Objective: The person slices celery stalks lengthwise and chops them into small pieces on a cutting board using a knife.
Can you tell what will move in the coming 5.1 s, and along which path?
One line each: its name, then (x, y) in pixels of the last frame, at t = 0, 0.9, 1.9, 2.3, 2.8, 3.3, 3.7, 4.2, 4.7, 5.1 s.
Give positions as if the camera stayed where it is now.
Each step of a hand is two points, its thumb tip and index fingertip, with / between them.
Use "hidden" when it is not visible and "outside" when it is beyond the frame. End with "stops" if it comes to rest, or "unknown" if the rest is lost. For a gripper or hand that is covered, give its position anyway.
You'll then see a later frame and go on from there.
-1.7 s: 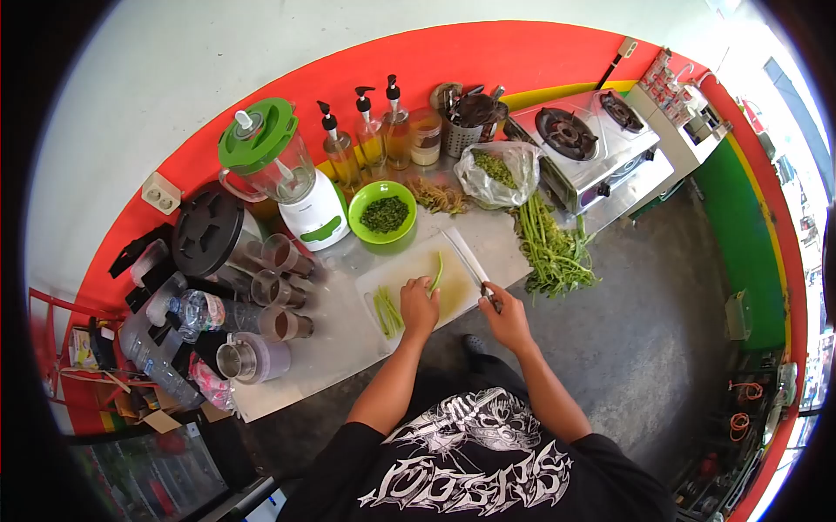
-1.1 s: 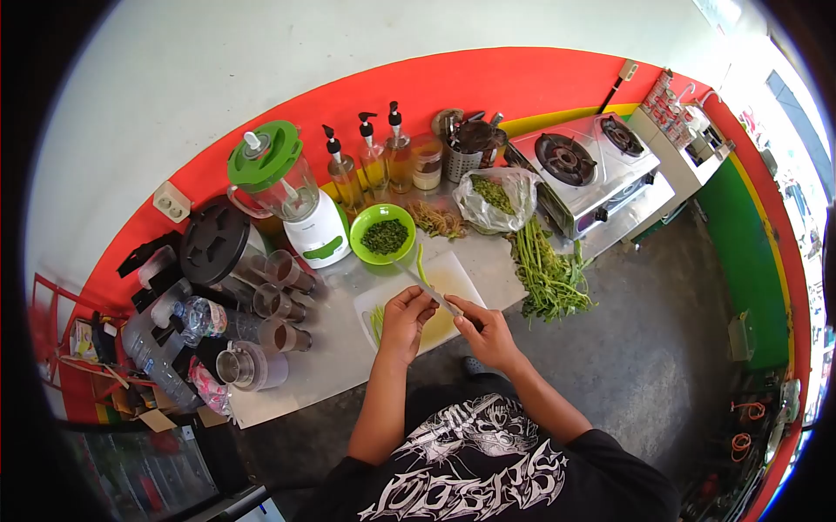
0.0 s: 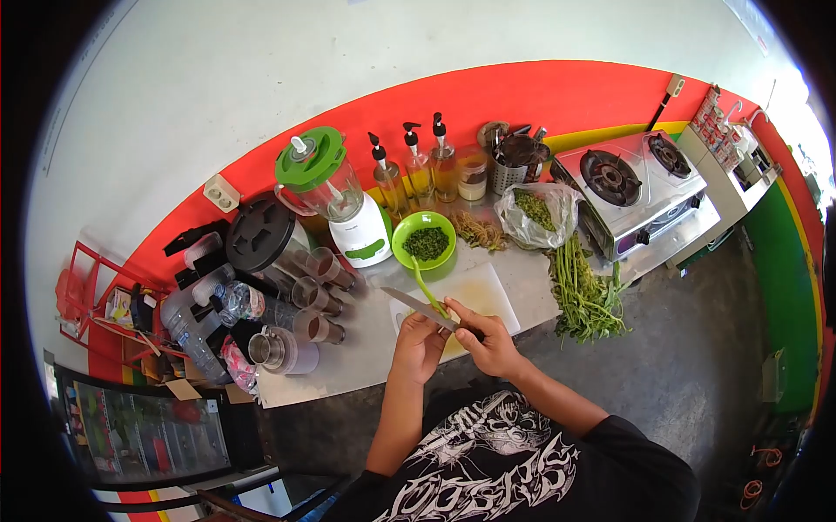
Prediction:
kitchen knife with black handle: (431, 313) (426, 327) (409, 321) (407, 306) (456, 258) (458, 287) (465, 282) (417, 302) (398, 338) (402, 342)
green celery stalk: (428, 294) (419, 306) (429, 325) (427, 314) (429, 318) (452, 311) (450, 320) (410, 329) (388, 327) (393, 325)
left hand: (428, 316)/(438, 309) (412, 312)/(419, 308) (404, 316)/(420, 310) (428, 333)/(430, 335) (430, 336)/(432, 336) (446, 328)/(452, 331) (446, 335)/(448, 335) (402, 340)/(408, 337) (394, 337)/(399, 335) (396, 334)/(401, 331)
right hand: (458, 332)/(449, 301) (452, 343)/(442, 316) (440, 345)/(430, 315) (442, 340)/(435, 308) (469, 287)/(474, 266) (452, 324)/(456, 327) (456, 318)/(459, 321) (427, 333)/(427, 327) (421, 349)/(412, 336) (426, 354)/(417, 334)

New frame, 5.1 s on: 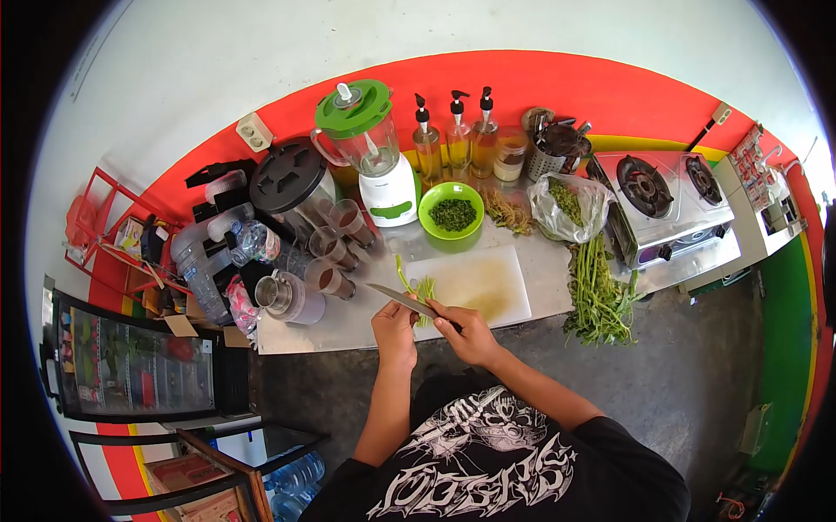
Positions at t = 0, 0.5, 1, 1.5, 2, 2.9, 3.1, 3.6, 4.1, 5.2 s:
kitchen knife with black handle: (415, 305) (418, 305) (424, 292) (422, 297) (419, 305) (408, 298) (403, 301) (406, 297) (474, 251) (488, 281)
green celery stalk: (409, 287) (414, 288) (428, 290) (430, 294) (421, 300) (434, 307) (424, 306) (427, 306) (436, 306) (468, 301)
left hand: (411, 296)/(416, 295) (414, 299)/(417, 298) (433, 308)/(435, 305) (425, 308)/(431, 306) (407, 289)/(414, 286) (418, 308)/(424, 299) (422, 309)/(426, 302) (429, 313)/(432, 321) (437, 319)/(437, 324) (469, 300)/(470, 288)
right hand: (438, 321)/(432, 300) (440, 320)/(433, 300) (442, 314)/(438, 292) (443, 316)/(436, 294) (440, 325)/(431, 301) (433, 321)/(428, 292) (434, 329)/(425, 292) (439, 326)/(432, 291) (486, 283)/(494, 258) (497, 308)/(497, 309)

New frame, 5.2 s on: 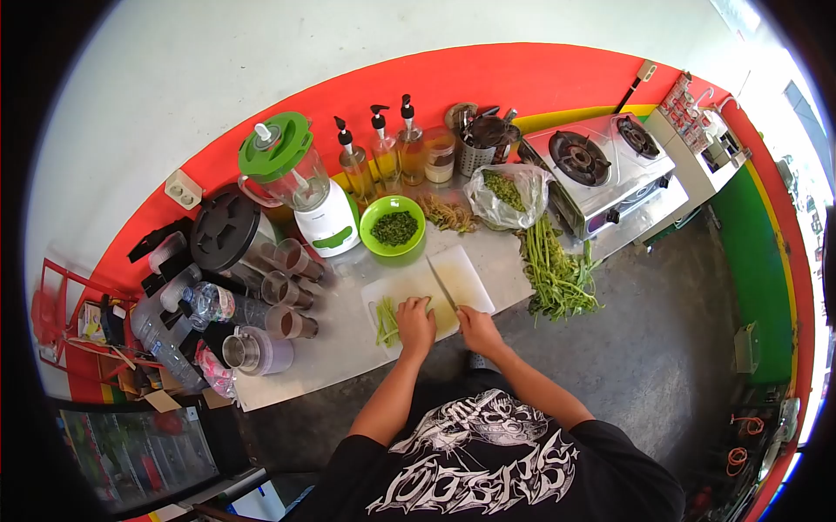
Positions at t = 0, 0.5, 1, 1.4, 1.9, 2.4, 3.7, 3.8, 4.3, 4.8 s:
green celery stalk: (430, 311) (442, 299) hidden hidden hidden hidden (443, 303) stops
left hand: (430, 310)/(428, 298) (439, 298)/(443, 294) (441, 295)/(443, 294) (440, 296)/(440, 297) (439, 295)/(438, 296) (438, 294)/(438, 295) (442, 303)/(443, 301) stops
right hand: (460, 312)/(459, 312) (462, 317)/(462, 296) (454, 327)/(455, 295) (449, 328)/(453, 296) (443, 327)/(449, 295) (446, 325)/(451, 293) (473, 328)/(458, 295) (470, 329)/(457, 296) (462, 325)/(452, 292) (468, 331)/(457, 296)

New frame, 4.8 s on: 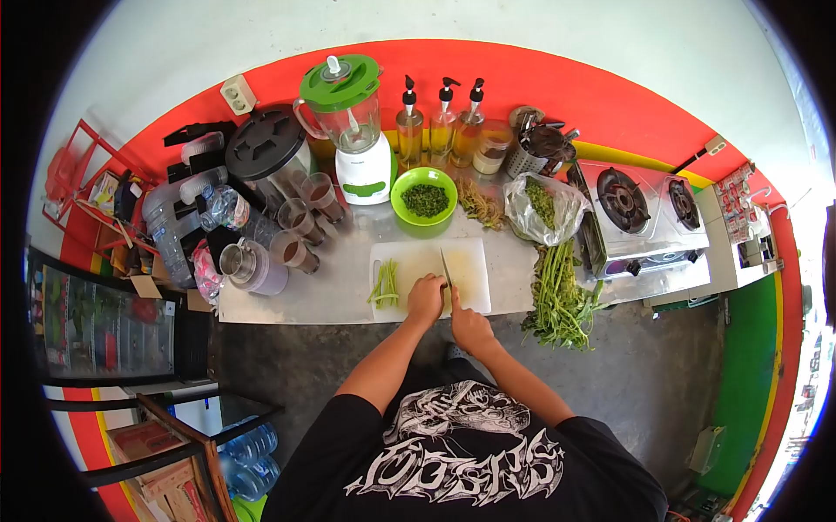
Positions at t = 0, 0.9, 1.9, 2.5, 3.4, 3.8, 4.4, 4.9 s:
right hand: (459, 322)/(460, 285) (450, 324)/(456, 287) (453, 318)/(457, 280) (446, 326)/(452, 290) (445, 322)/(454, 288) (445, 324)/(452, 290) (446, 315)/(451, 277) (443, 300)/(459, 279)

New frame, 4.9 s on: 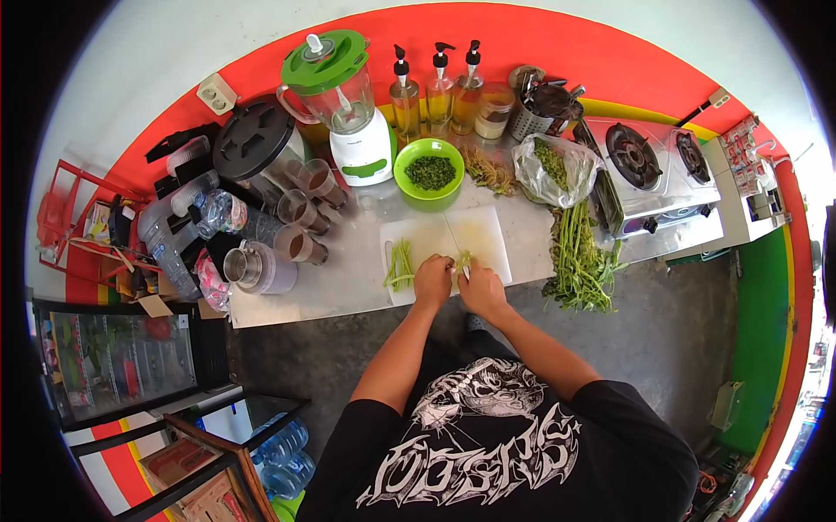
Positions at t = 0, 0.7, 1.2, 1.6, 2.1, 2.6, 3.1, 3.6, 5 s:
kitchen knife with black handle: (458, 251) (459, 270) (458, 270) (459, 270) (454, 261) (454, 262) (458, 274) (454, 264) (451, 258)
right hand: (462, 276)/(476, 252) (464, 305)/(476, 303) (461, 301)/(472, 301) (461, 298)/(471, 300) (458, 288)/(469, 285) (462, 298)/(470, 292) (460, 302)/(472, 302) (457, 292)/(468, 292) (456, 292)/(466, 289)

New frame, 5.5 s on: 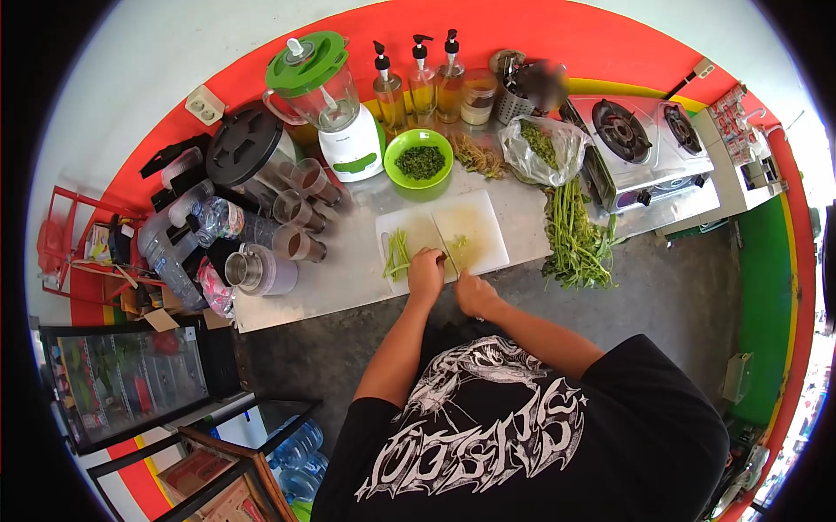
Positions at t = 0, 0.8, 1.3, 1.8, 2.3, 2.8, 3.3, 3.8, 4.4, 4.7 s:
kitchen knife with black handle: (448, 253) (447, 261) (441, 258) (439, 247) (438, 248) (440, 256) (437, 263) (436, 257) (435, 252) (430, 245)
right hand: (456, 283)/(467, 280) (460, 293)/(467, 287) (454, 285)/(462, 279) (447, 275)/(459, 271) (446, 278)/(459, 276) (449, 288)/(461, 286) (450, 286)/(459, 282) (451, 286)/(455, 274) (450, 283)/(459, 280) (445, 280)/(449, 268)

